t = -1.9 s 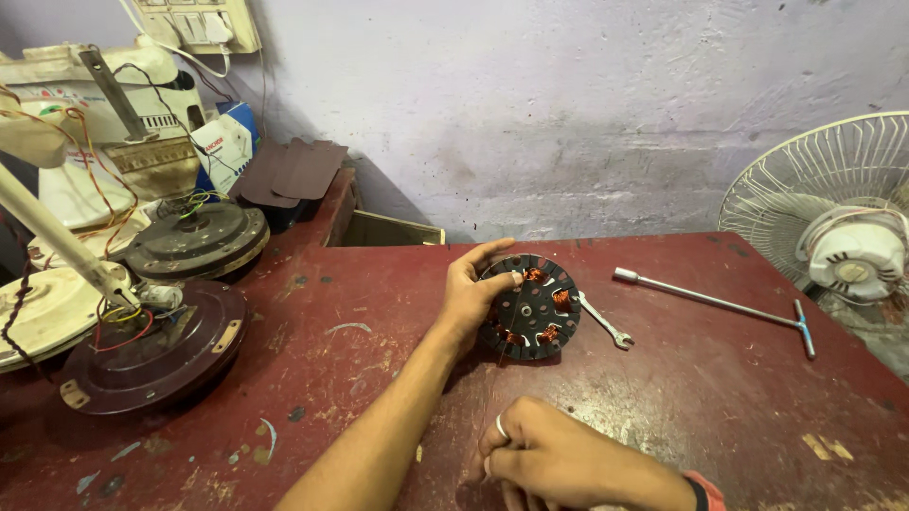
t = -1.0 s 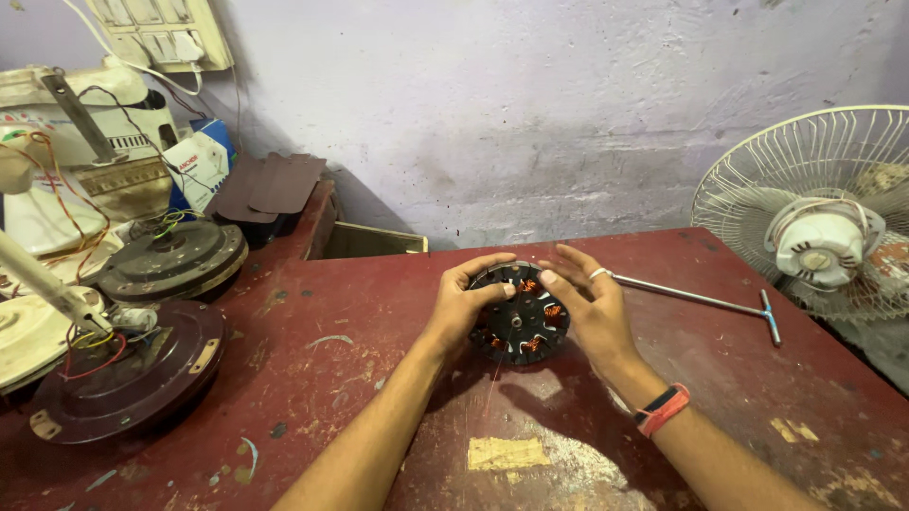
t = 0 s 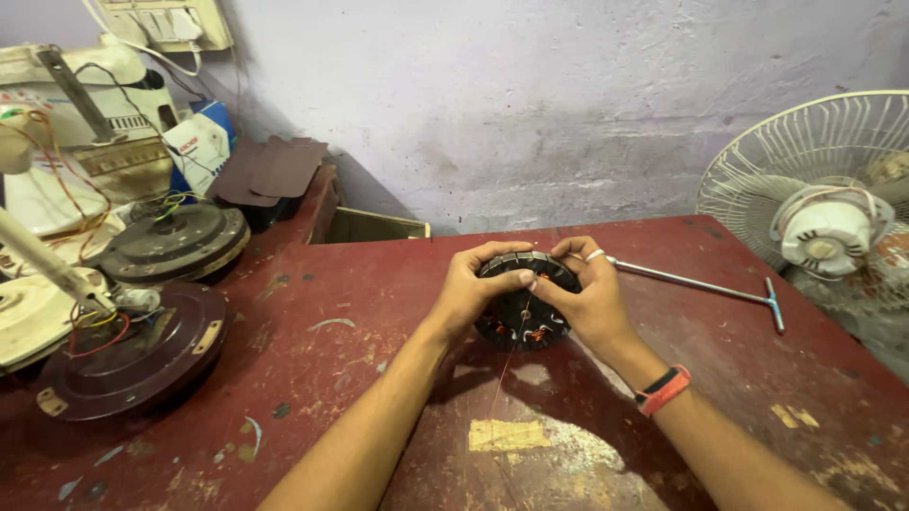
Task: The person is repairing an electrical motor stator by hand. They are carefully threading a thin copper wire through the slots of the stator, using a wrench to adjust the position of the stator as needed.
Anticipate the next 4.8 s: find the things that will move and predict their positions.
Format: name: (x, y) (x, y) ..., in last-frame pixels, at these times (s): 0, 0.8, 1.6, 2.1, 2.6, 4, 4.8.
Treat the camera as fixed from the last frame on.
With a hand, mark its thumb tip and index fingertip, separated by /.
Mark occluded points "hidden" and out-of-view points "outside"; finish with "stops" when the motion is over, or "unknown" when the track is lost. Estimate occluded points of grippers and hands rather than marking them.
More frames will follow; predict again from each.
black motor stator with copper coils: (525, 302) (506, 298) (514, 296) (508, 295) (508, 295) (516, 284) (514, 295)
thin copper wire: (504, 372) (496, 379) (484, 349) (545, 395) (559, 375) hidden (568, 395)
left hand: (527, 277)/(530, 252) (515, 266)/(515, 248) (507, 270)/(503, 241) (493, 268)/(501, 240) (506, 266)/(503, 241) (512, 274)/(507, 233) (484, 278)/(518, 262)
right hand: (533, 279)/(552, 251) (518, 306)/(517, 295) (477, 415)/(467, 403) (520, 307)/(514, 296) (545, 283)/(541, 274) (526, 336)/(505, 315) (557, 280)/(548, 240)

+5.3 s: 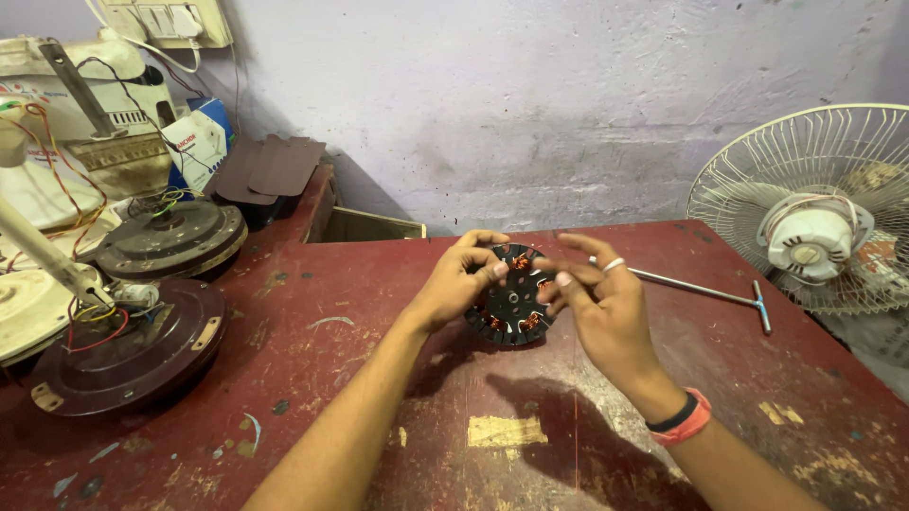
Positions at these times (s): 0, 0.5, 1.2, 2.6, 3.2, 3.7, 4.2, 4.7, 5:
thin copper wire: (577, 397) (512, 331) (605, 329) (596, 406) (589, 408) (596, 412) (598, 417) (522, 299) (527, 299)
left hand: (506, 267)/(501, 284) (501, 263)/(497, 274) (511, 276)/(508, 271) (504, 266)/(502, 233) (488, 260)/(504, 260) stops
right hand: (559, 273)/(563, 238) (555, 405)/(524, 399) (585, 255)/(569, 257) (548, 281)/(542, 269) (536, 297)/(530, 294) (526, 309)/(514, 305) (521, 318)/(507, 315) (544, 335)/(543, 357) (551, 344)/(568, 371)

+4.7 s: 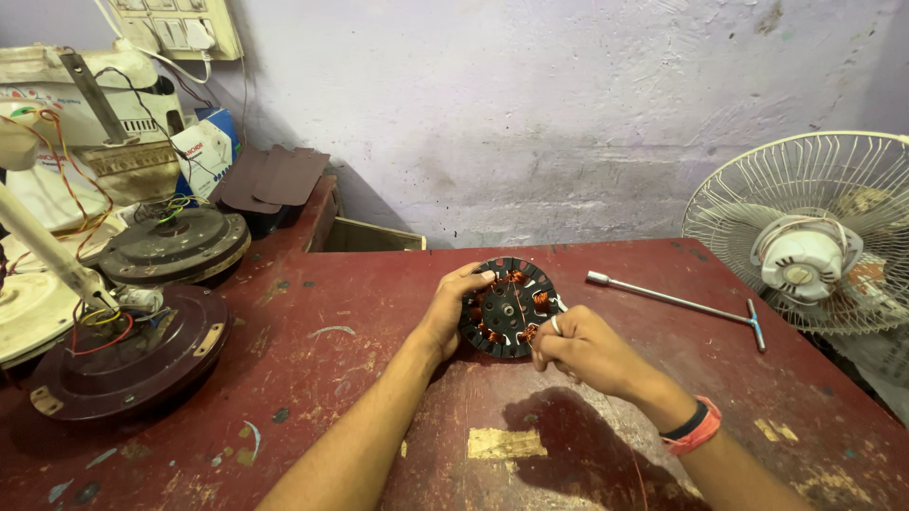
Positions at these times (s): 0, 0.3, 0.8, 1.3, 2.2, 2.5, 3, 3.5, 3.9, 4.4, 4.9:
black motor stator with copper coils: (507, 308) (507, 308) (509, 308) (515, 311) (512, 309) (513, 310) (519, 313) stops
thin copper wire: (523, 312) (527, 313) (529, 318) (529, 326) (519, 310) (603, 404) (542, 315) hidden hidden hidden hidden
left hand: (489, 273)/(503, 269) (489, 273)/(501, 271) (493, 276)/(502, 277) (506, 281)/(513, 278) (490, 271)/(503, 265) (496, 271)/(501, 275) (520, 283)/(516, 277) (521, 283)/(526, 280) (523, 283)/(530, 283) (534, 290)/(535, 280) (530, 298)/(528, 278)
right hand: (544, 348)/(543, 371) (551, 358)/(568, 385) (558, 382)/(569, 405) (555, 435)/(562, 454) (526, 326)/(522, 345) (547, 306)/(544, 330) (544, 305)/(541, 315) (545, 303)/(555, 292) (541, 312)/(542, 294) (549, 311)/(547, 304) (549, 303)/(558, 296)

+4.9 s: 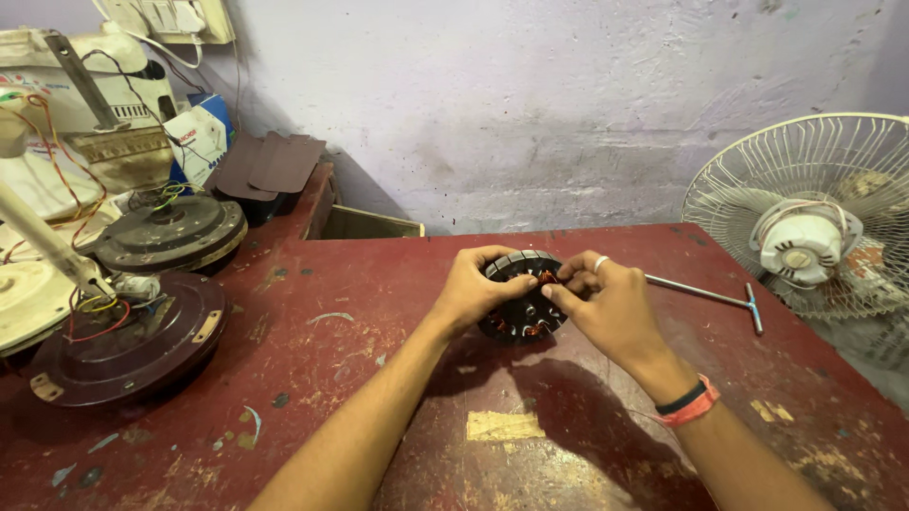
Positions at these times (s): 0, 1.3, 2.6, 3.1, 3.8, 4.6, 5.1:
thin copper wire: hidden (513, 350) (533, 363) (538, 365) (533, 382) (505, 354) (492, 375)
small open-ended wrench: (582, 309) (582, 309) (614, 248) (582, 282) (556, 282) (578, 248) (546, 269)
left hand: (531, 281)/(529, 262) (501, 258)/(505, 259) (533, 288)/(532, 263) (541, 297)/(548, 270) (532, 289)/(532, 265) (515, 278)/(519, 266) (508, 258)/(522, 247)
right hand: (551, 287)/(559, 280) (521, 407)/(531, 415) (625, 249)/(626, 245) (591, 284)/(592, 268) (570, 291)/(569, 281) (585, 255)/(577, 262) (560, 278)/(565, 290)

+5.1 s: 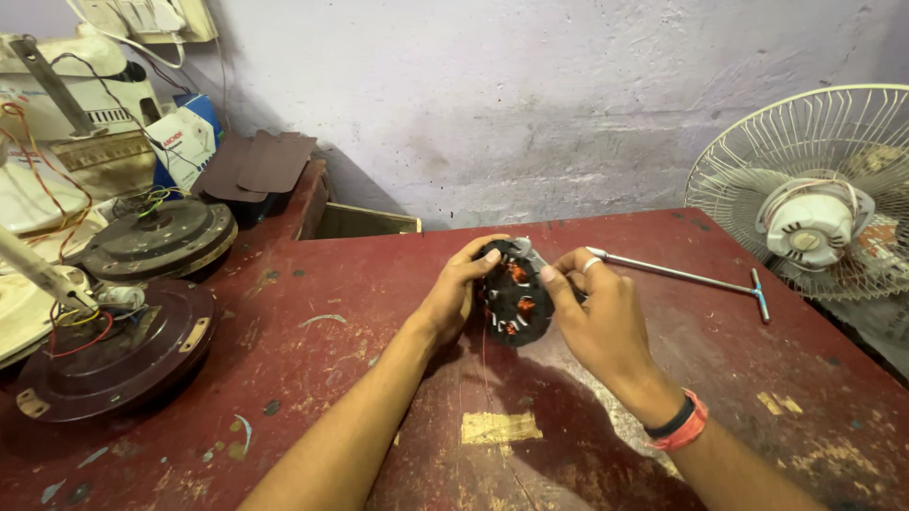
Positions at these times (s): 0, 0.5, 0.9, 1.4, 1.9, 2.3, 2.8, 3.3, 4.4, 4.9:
black motor stator with copper coils: (516, 294) (491, 298) (492, 306) (488, 302) (466, 297) (497, 291) (513, 285) (503, 281) (505, 285) (511, 275)
thin copper wire: (486, 372) (482, 380) (483, 387) (469, 388) (450, 379) hidden hidden hidden (499, 358) (496, 298)
small open-ended wrench: (537, 261) (559, 260) (521, 290) (495, 295) (534, 278) (593, 239) (583, 279) (569, 337) stops
left hand: (498, 251)/(513, 238) (468, 270)/(495, 249) (471, 279)/(502, 256) (464, 279)/(488, 259) (430, 269)/(455, 241) (471, 262)/(489, 249) (493, 254)/(502, 239) (496, 249)/(491, 243) (496, 254)/(488, 233) (478, 260)/(502, 242)
right hand: (553, 270)/(559, 282) (564, 264)/(557, 256) (546, 290)/(539, 281) (540, 289)/(530, 285) (547, 281)/(543, 272) (598, 244)/(594, 237) (588, 275)/(588, 279) (561, 273)/(572, 278) (532, 485)/(531, 496) (493, 319)/(493, 326)

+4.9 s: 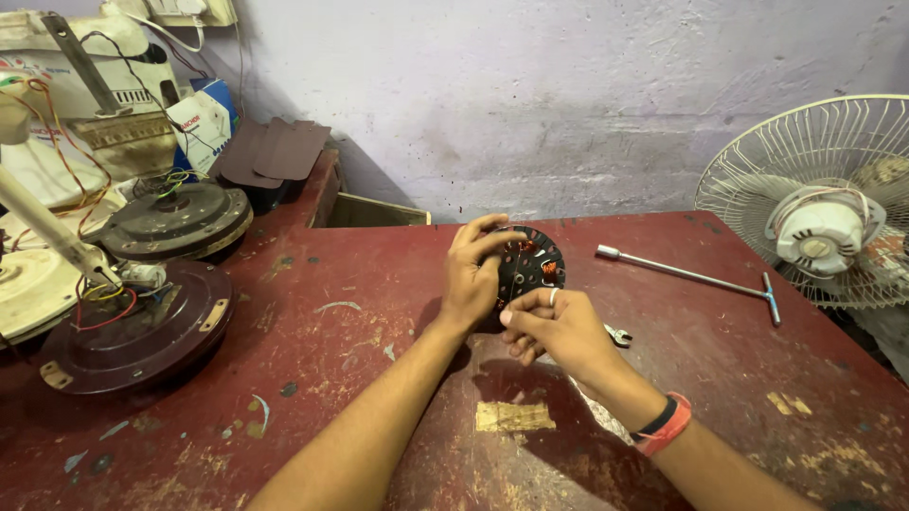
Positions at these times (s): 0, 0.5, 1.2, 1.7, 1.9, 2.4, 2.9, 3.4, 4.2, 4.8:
thin copper wire: (511, 291) (576, 340) (583, 259) (556, 248) (553, 245) (533, 274) (545, 254) (536, 256) (529, 261) (520, 281)
left hand: (494, 254)/(520, 236) (490, 265)/(519, 254) (515, 257)/(517, 248) (506, 240)/(492, 233) (509, 241)/(502, 232) (511, 243)/(508, 226) (510, 246)/(501, 225) (508, 242)/(517, 238) (508, 242)/(515, 248) (505, 243)/(512, 251)
right hand: (509, 312)/(507, 319) (574, 291)/(569, 297) (594, 251)/(587, 240) (564, 265)/(560, 241) (561, 263)/(559, 236) (537, 288)/(538, 270) (551, 266)/(549, 242) (542, 268)/(541, 244) (534, 270)/(532, 253) (527, 289)/(523, 276)

